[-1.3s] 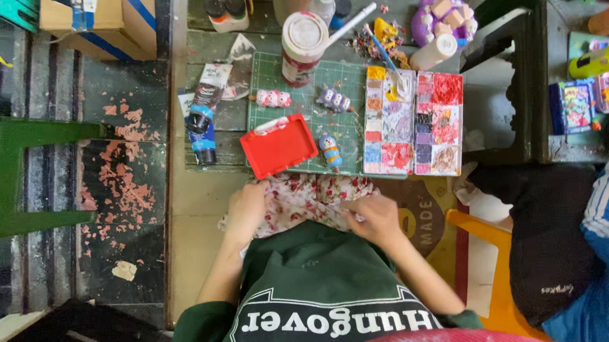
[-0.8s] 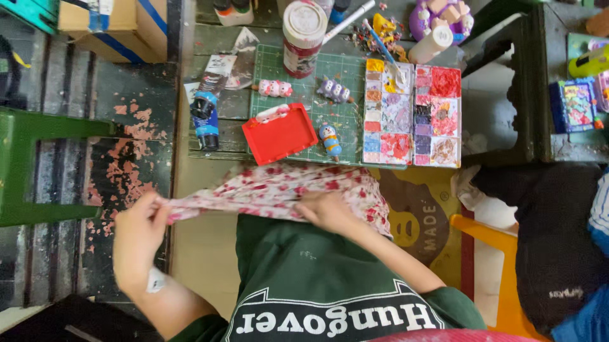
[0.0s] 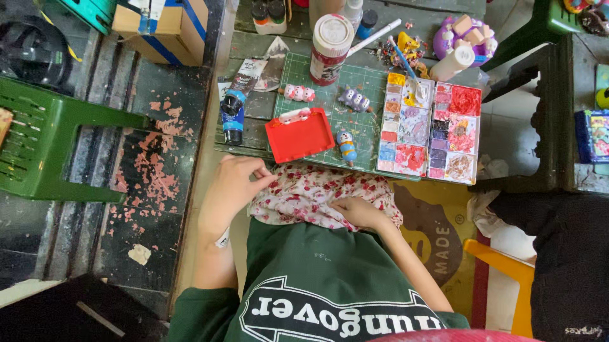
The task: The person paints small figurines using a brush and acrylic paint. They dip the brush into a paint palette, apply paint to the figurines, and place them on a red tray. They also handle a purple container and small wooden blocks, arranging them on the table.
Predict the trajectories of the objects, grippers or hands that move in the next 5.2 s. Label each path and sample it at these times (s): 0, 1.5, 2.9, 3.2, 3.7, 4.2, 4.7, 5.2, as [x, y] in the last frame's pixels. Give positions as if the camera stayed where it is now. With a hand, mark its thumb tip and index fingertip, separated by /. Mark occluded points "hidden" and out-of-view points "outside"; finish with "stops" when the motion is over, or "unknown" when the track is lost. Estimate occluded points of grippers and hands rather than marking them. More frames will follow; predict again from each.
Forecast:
blue figurine with orange stripes: [346, 146] [352, 155] [342, 172] [300, 156] [285, 146] [287, 141] stops
left hand: [274, 178]/[262, 177] [347, 173]/[360, 132] [319, 199]/[332, 137] [296, 184]/[282, 127] [293, 170]/[269, 118] [291, 163]/[280, 114] [288, 172]/[274, 117] [272, 111]/[279, 108]
right hand: [334, 208]/[331, 206] [339, 205]/[331, 189] [350, 221]/[380, 199] [379, 205]/[401, 184] [346, 190]/[349, 179] [337, 194]/[339, 186] [337, 194]/[339, 185] [342, 190]/[341, 187]

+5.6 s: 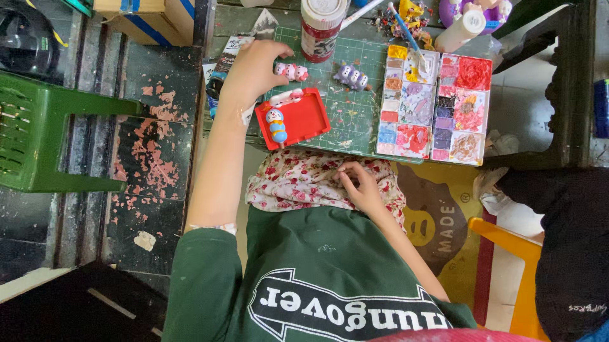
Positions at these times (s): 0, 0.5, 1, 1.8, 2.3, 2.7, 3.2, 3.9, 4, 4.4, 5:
pink figurine: [291, 72] [290, 73] [277, 49] [310, 125] [355, 119] [362, 118] [357, 120] stops
purple figurine: [351, 77] [351, 77] [351, 77] [351, 77] [351, 77] [351, 77] [357, 82] [355, 92] [354, 93] [347, 82] [347, 82]
left hand: [285, 82]/[289, 53] [278, 80]/[288, 56] [273, 60]/[259, 27] [301, 143]/[309, 111] [351, 134]/[338, 103] [354, 133]/[346, 102] [359, 93]/[354, 57] [352, 104]/[360, 55] [351, 109]/[363, 60] [336, 109]/[340, 71] [297, 151]/[278, 88]

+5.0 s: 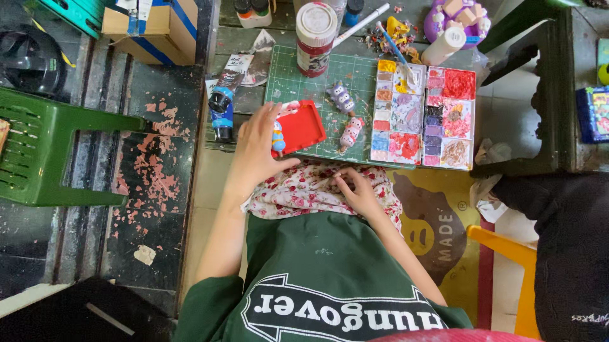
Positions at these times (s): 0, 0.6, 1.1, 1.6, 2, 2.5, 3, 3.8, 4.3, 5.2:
red tray: [293, 128] [281, 113] [278, 101] [275, 99] [275, 99] [275, 99] [277, 100] [286, 107] [288, 108] [279, 116]
left hand: [296, 162]/[276, 103] [290, 138]/[253, 98] [292, 123]/[246, 85] [247, 122]/[230, 105] [252, 130]/[261, 120] [274, 136]/[246, 120] [291, 131]/[237, 92] [300, 150]/[242, 107] [306, 150]/[258, 87] [308, 142]/[231, 111]
right hand: [337, 180]/[337, 176] [339, 178]/[338, 175] [352, 186]/[349, 184] [399, 164]/[388, 163] [389, 162]/[383, 149] [384, 167]/[378, 160] [387, 169]/[381, 165] [379, 168]/[374, 164] [379, 171]/[375, 169] [373, 176]/[369, 172]

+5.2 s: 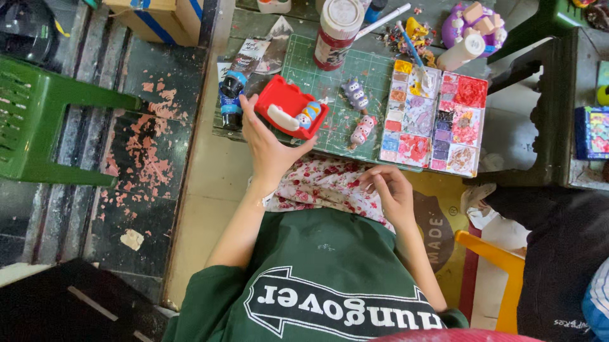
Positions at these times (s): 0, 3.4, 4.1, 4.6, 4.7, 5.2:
left hand: [315, 137]/[243, 98] [305, 151]/[250, 103] [304, 151]/[251, 110] [301, 153]/[247, 112] stops

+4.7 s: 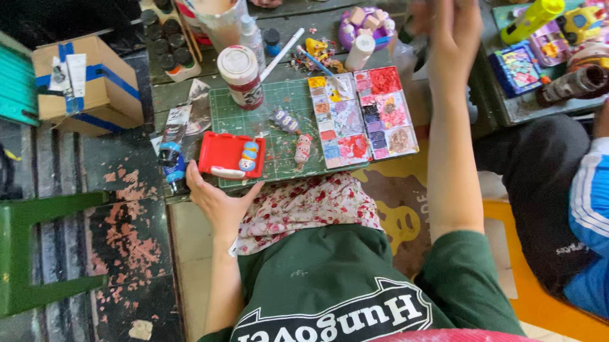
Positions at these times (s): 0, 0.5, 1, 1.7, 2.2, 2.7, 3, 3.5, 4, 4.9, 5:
red tray: [231, 156] [230, 156] [230, 155] [230, 155] [230, 154] [230, 154] [231, 153] [234, 143] stops
thin paintbrush: hidden [419, 93] [426, 88] [419, 90] [426, 89] [422, 86] [443, 81] [312, 176] [319, 170] [312, 167] [319, 163]
right hand: [433, 7]/[425, 11] [439, 97]/[433, 95] [443, 91]/[436, 89] [435, 91]/[429, 91] [436, 91]/[430, 90] [436, 86]/[431, 86] [461, 90]/[458, 90] [327, 174]/[327, 171] [332, 166]/[333, 162] [328, 165]/[327, 162] [332, 160]/[331, 158]

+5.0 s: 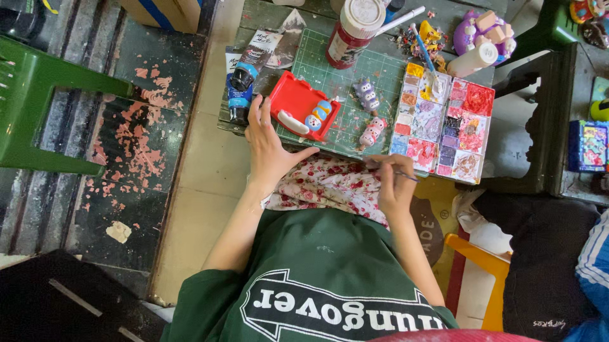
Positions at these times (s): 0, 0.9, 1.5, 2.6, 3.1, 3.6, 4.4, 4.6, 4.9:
thin paintbrush: [371, 161] [398, 163] [351, 171] [450, 159] hidden hidden hidden hidden hidden
left hand: [318, 149]/[265, 99] [323, 142]/[268, 102] [326, 147]/[274, 109] [322, 149]/[282, 80] [308, 154]/[272, 108] [298, 128]/[269, 93] [292, 127]/[264, 96] [295, 127]/[264, 94] [295, 114]/[261, 82]
right hand: [385, 164]/[385, 162] [412, 160]/[411, 158] [364, 176]/[368, 174] [477, 166]/[478, 164] outside [421, 98]/[431, 86] [380, 98]/[411, 66] [415, 108]/[448, 82] [432, 132]/[461, 108]

